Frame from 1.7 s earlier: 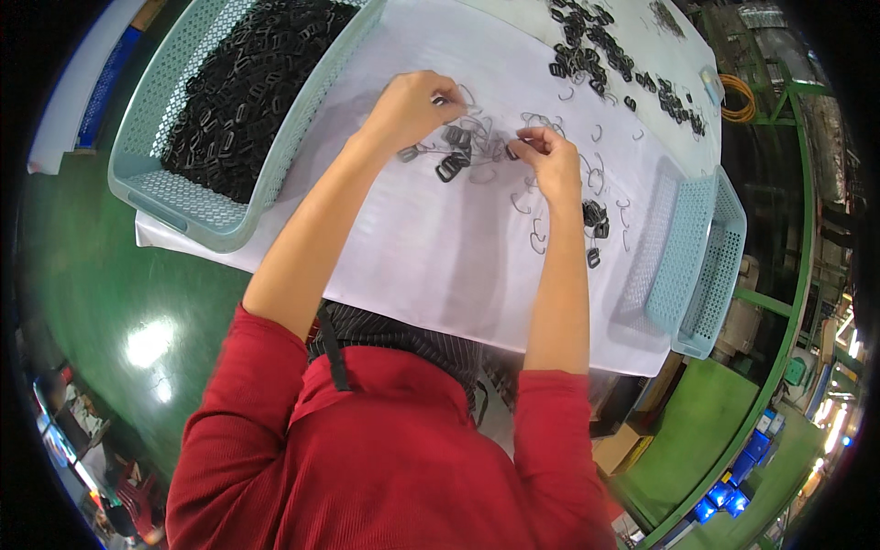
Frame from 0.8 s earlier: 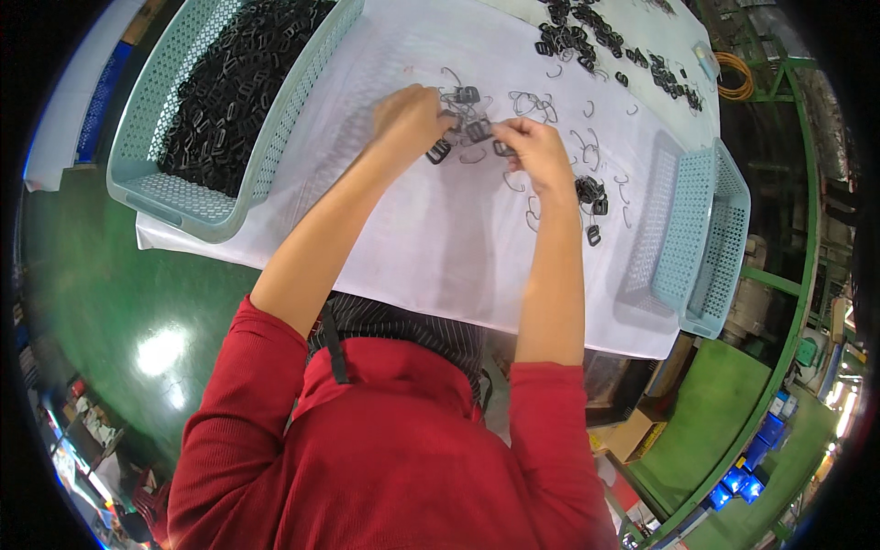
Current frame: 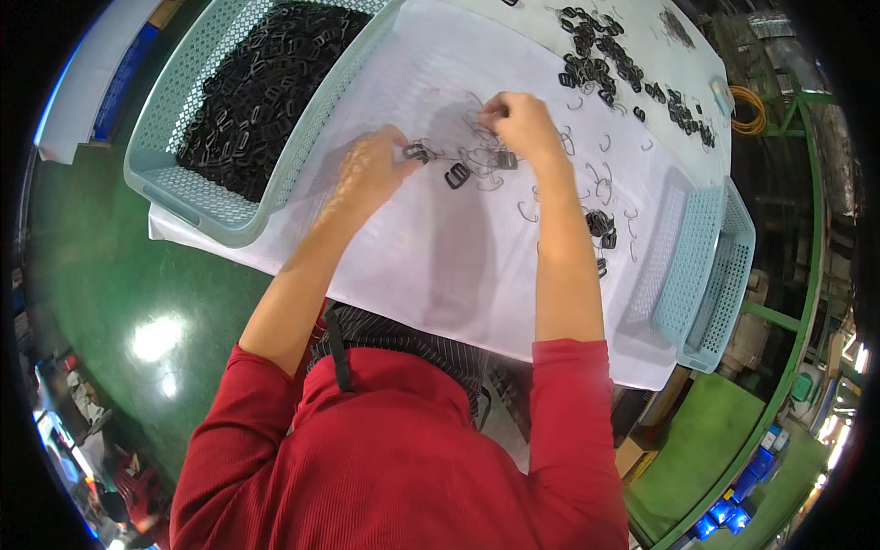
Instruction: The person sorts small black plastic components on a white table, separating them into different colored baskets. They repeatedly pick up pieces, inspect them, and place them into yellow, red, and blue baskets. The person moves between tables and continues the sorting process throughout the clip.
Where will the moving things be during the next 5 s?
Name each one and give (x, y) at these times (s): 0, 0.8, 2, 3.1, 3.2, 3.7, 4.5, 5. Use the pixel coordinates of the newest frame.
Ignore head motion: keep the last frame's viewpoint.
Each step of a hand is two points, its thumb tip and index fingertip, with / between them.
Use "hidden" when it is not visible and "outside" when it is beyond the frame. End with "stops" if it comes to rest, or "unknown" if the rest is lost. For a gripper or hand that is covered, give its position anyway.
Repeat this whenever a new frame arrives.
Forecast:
left hand: (413, 156)/(396, 141) (489, 133)/(497, 143) (460, 176)/(452, 167) (551, 136)/(542, 127) (548, 132)/(541, 129) (545, 127)/(535, 134) (491, 137)/(488, 124) (410, 75)/(419, 49)
right hand: (485, 122)/(492, 116) (540, 137)/(543, 143) (612, 209)/(605, 206) (595, 226)/(606, 225) (592, 232)/(601, 231) (588, 259)/(597, 263) (556, 146)/(561, 141) (535, 96)/(543, 85)

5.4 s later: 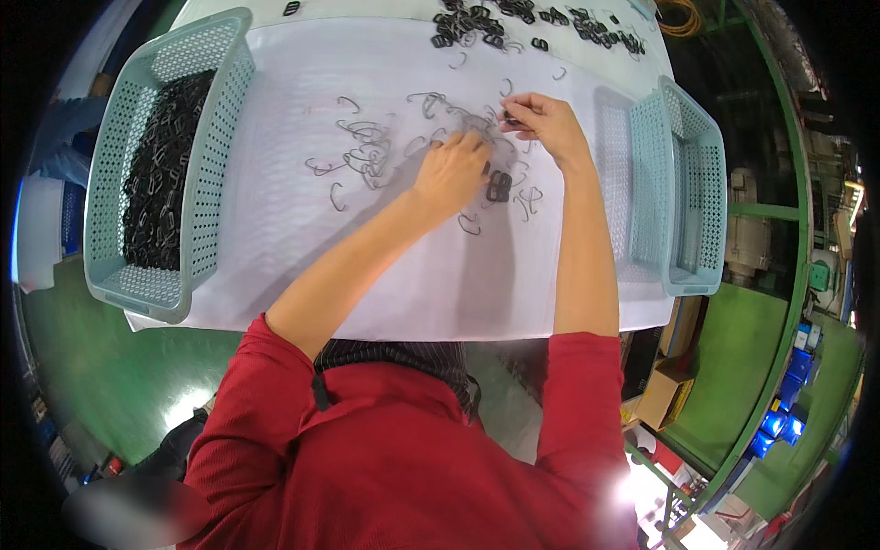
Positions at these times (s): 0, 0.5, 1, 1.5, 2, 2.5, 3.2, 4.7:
light blue perforated plastic basket: (681, 190) (681, 190) (681, 190) (681, 190) (681, 190) (681, 190) (681, 190) (684, 160)
bunch of thin wire hooks: hidden hidden hidden (459, 140) (459, 140) (478, 134) (470, 157) (578, 236)
left hand: (483, 173)/(485, 156) (483, 162)/(478, 156) (486, 189)/(481, 180) (169, 108)/(172, 100) (306, 190)/(294, 165) (430, 135)/(425, 97) (474, 103)/(484, 74) (296, 224)/(299, 202)
right hand: (510, 113)/(506, 112) (505, 174)/(510, 173) (534, 194)/(534, 191) (513, 182)/(516, 180) (424, 105)/(437, 108) (304, 63)/(321, 37) (491, 104)/(495, 78) (658, 216)/(664, 211)

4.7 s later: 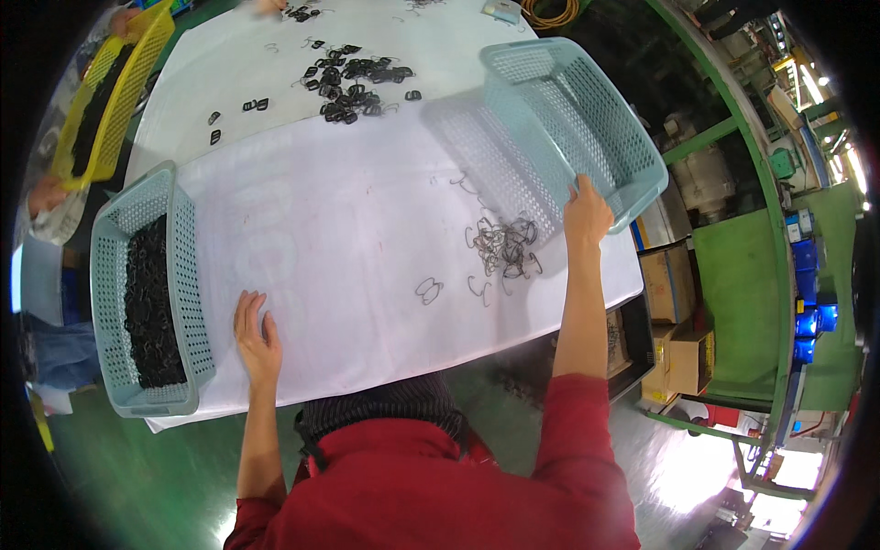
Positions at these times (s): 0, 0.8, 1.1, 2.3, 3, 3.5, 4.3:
light blue perforated plastic basket: (575, 131) (319, 63) (284, 56) (554, 114) stops
bunch of thin wire hooks: (502, 247) (502, 247) (502, 247) (548, 257) (600, 365) (600, 365) hidden
left hand: (264, 316)/(261, 297) (243, 145)/(243, 139) (224, 136)/(229, 130) (415, 101)/(399, 88) (306, 217)/(311, 189) (297, 258)/(304, 237) (319, 93)/(302, 84)
right hand: (574, 193)/(578, 186) (534, 115)/(556, 90) (527, 94)/(539, 85) (497, 212)/(507, 192) (564, 304)/(578, 288) (543, 277)/(560, 259) (408, 73)/(425, 62)

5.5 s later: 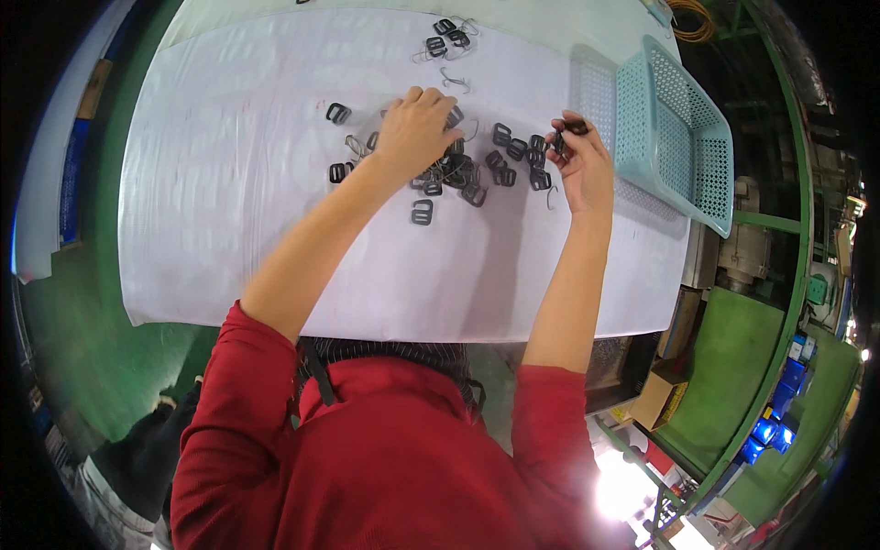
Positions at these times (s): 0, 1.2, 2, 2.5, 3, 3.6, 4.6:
light blue perforated plastic basket: (672, 135) (672, 135) (311, 17) (157, 210) stops
handful of black plastic buckles: (567, 135) (564, 132) (110, 182) (154, 256) stops
left hand: (455, 125)/(452, 108) (509, 116)/(514, 119) (92, 166)/(112, 146) (107, 234)/(105, 218) (333, 108)/(332, 92) (478, 156)/(464, 149) (451, 105)/(443, 111)
right hand: (575, 124)/(563, 122) (545, 124)/(548, 131) (373, 163)/(348, 152) (223, 299)/(204, 274) (528, 169)/(534, 158) (548, 162)/(543, 184) (497, 163)/(509, 160)

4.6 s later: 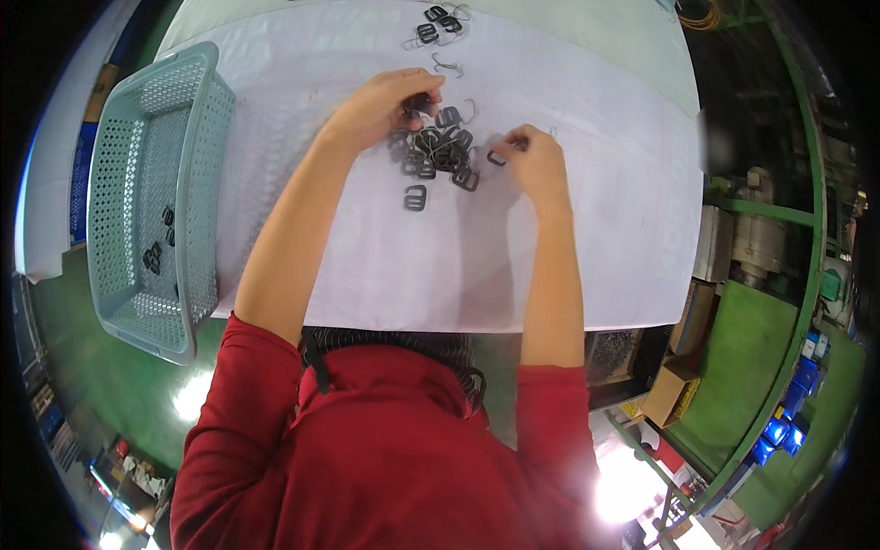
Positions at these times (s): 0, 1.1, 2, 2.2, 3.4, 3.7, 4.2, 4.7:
left hand: (441, 90)/(434, 97) (379, 101)/(383, 104) (355, 40)/(349, 47) (308, 77)/(304, 79) (355, 90)/(359, 100) (387, 116)/(378, 110) (370, 97)/(359, 104) (386, 73)/(393, 82)
right hand: (495, 148)/(507, 145) (532, 123)/(520, 126) (439, 22)/(449, 29) (202, 64)/(221, 62) (424, 112)/(442, 105) (452, 130)/(472, 106) (502, 107)/(505, 94) (510, 137)/(523, 122)

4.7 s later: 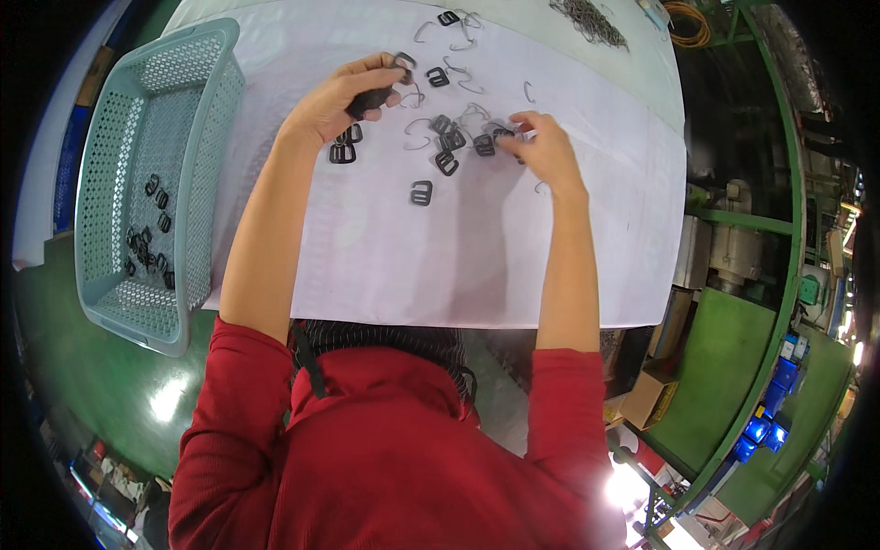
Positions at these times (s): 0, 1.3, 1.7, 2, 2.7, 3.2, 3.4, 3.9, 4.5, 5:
left hand: (403, 68)/(406, 79) (447, 119)/(433, 121) (396, 50)/(403, 65) (438, 79)/(426, 67) (142, 93)/(137, 76) (367, 116)/(364, 106) (341, 86)/(351, 76) (314, 120)/(321, 121) (351, 152)/(336, 149) (163, 174)/(150, 168)
right hand: (509, 141)/(521, 127) (548, 149)/(539, 145) (476, 140)/(478, 141) (454, 166)/(471, 159) (360, 18)/(363, 3) (457, 32)/(450, 25) (463, 32)/(465, 26) (366, 139)/(373, 130) (479, 170)/(485, 181) (498, 164)/(489, 167)

